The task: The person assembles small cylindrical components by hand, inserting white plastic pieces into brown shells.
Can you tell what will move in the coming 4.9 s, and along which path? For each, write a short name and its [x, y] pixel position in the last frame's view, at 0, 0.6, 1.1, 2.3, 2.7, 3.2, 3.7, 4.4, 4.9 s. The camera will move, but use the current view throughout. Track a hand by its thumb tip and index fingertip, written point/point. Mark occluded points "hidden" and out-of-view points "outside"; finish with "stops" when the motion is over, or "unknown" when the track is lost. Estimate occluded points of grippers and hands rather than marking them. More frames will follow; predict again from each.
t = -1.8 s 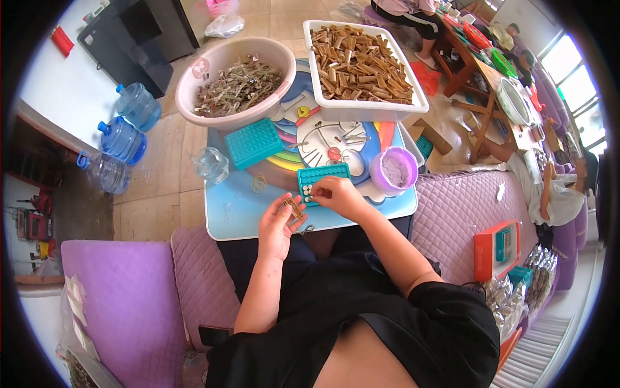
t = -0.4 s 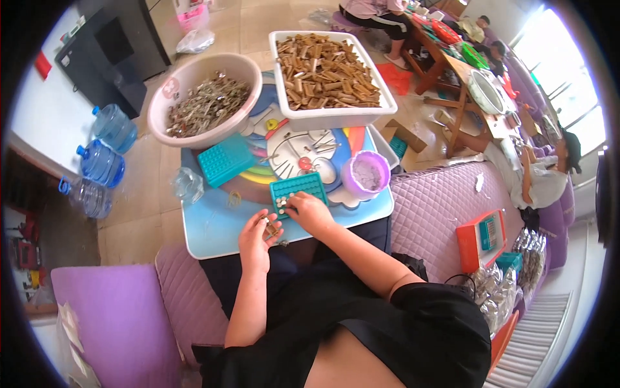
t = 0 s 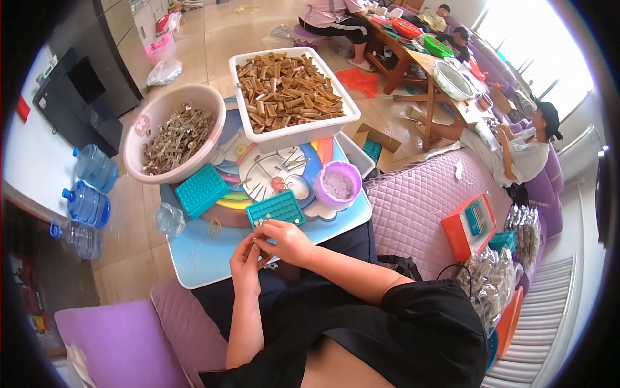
brown shell with metal insert and keychain: [262, 253] [258, 248] [245, 248] [246, 259] [253, 254] [267, 242] [267, 242] [257, 241] [258, 240]
left hand: [255, 244]/[257, 234] [257, 246]/[252, 232] [250, 246]/[242, 233] [252, 250]/[244, 236] [257, 249]/[250, 232] [260, 246]/[256, 229] [259, 245]/[257, 229] [248, 242]/[247, 231] [247, 241]/[246, 229]
right hand: [260, 242]/[258, 234] [261, 244]/[259, 239] [253, 247]/[252, 242] [253, 251]/[253, 246] [256, 241]/[245, 233] [264, 231]/[251, 230] [263, 234]/[252, 232] [279, 252]/[269, 228] [276, 253]/[264, 230]

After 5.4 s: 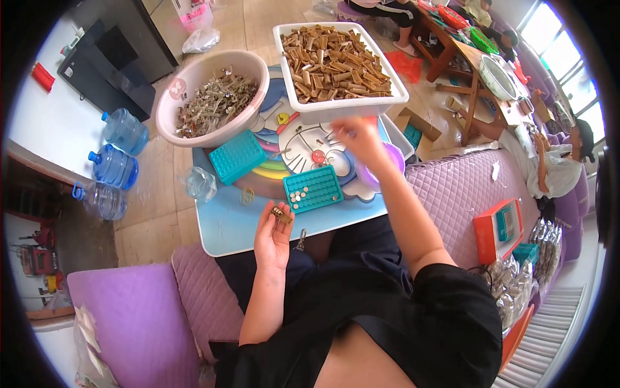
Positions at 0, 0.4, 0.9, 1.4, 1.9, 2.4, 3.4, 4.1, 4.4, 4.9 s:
brown shell with metal insert and keychain: [281, 214] [284, 217] [294, 210] [293, 210] [300, 210] [301, 209] [300, 210] [309, 218] [308, 219] [320, 221]
brown half-shell cover: hidden hidden [356, 87] [335, 135] [305, 201] [306, 206] [302, 209] [311, 217] [310, 217] [321, 220]
left hand: [270, 216]/[270, 203] [273, 217]/[273, 204] [283, 210]/[286, 196] [281, 208]/[284, 194] [289, 209]/[294, 195] [292, 209]/[294, 195] [306, 214]/[303, 199] [316, 222]/[309, 208] [319, 223]/[316, 209] [326, 225]/[321, 208]
right hand: [335, 135]/[333, 128] [359, 85]/[363, 82] [357, 80]/[357, 76] [326, 162]/[323, 159] [310, 200]/[304, 186] [313, 215]/[308, 194] [309, 224]/[304, 210] [308, 227]/[299, 208] [319, 204]/[309, 189] [324, 227]/[322, 204]

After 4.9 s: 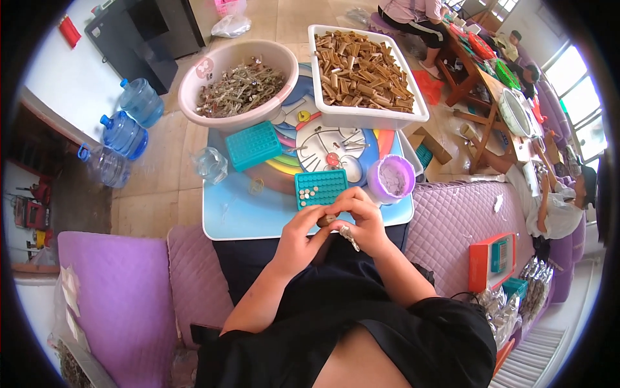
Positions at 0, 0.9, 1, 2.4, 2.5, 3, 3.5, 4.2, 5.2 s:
brown shell with metal insert and keychain: [325, 220] [322, 241] [322, 244] [305, 254] [303, 255] [318, 233] [317, 234] [316, 236] [336, 254]
brown half-shell cover: [326, 219] [323, 240] [323, 244] hidden hidden [319, 232] [318, 234] [317, 235] [337, 253]
left hand: [330, 225]/[328, 208] [332, 244]/[331, 228] [330, 251]/[330, 237] [300, 236]/[312, 242] [299, 237]/[314, 235] [320, 238]/[330, 221] [322, 242]/[321, 224] [320, 243]/[318, 224] [330, 258]/[338, 242]
right hand: [329, 227]/[330, 203] [384, 174]/[383, 169] [381, 177]/[380, 172] [319, 242]/[321, 238] [313, 244]/[316, 241] [330, 234]/[333, 230] [327, 235]/[330, 229] [329, 235]/[329, 231] [346, 256]/[341, 240]

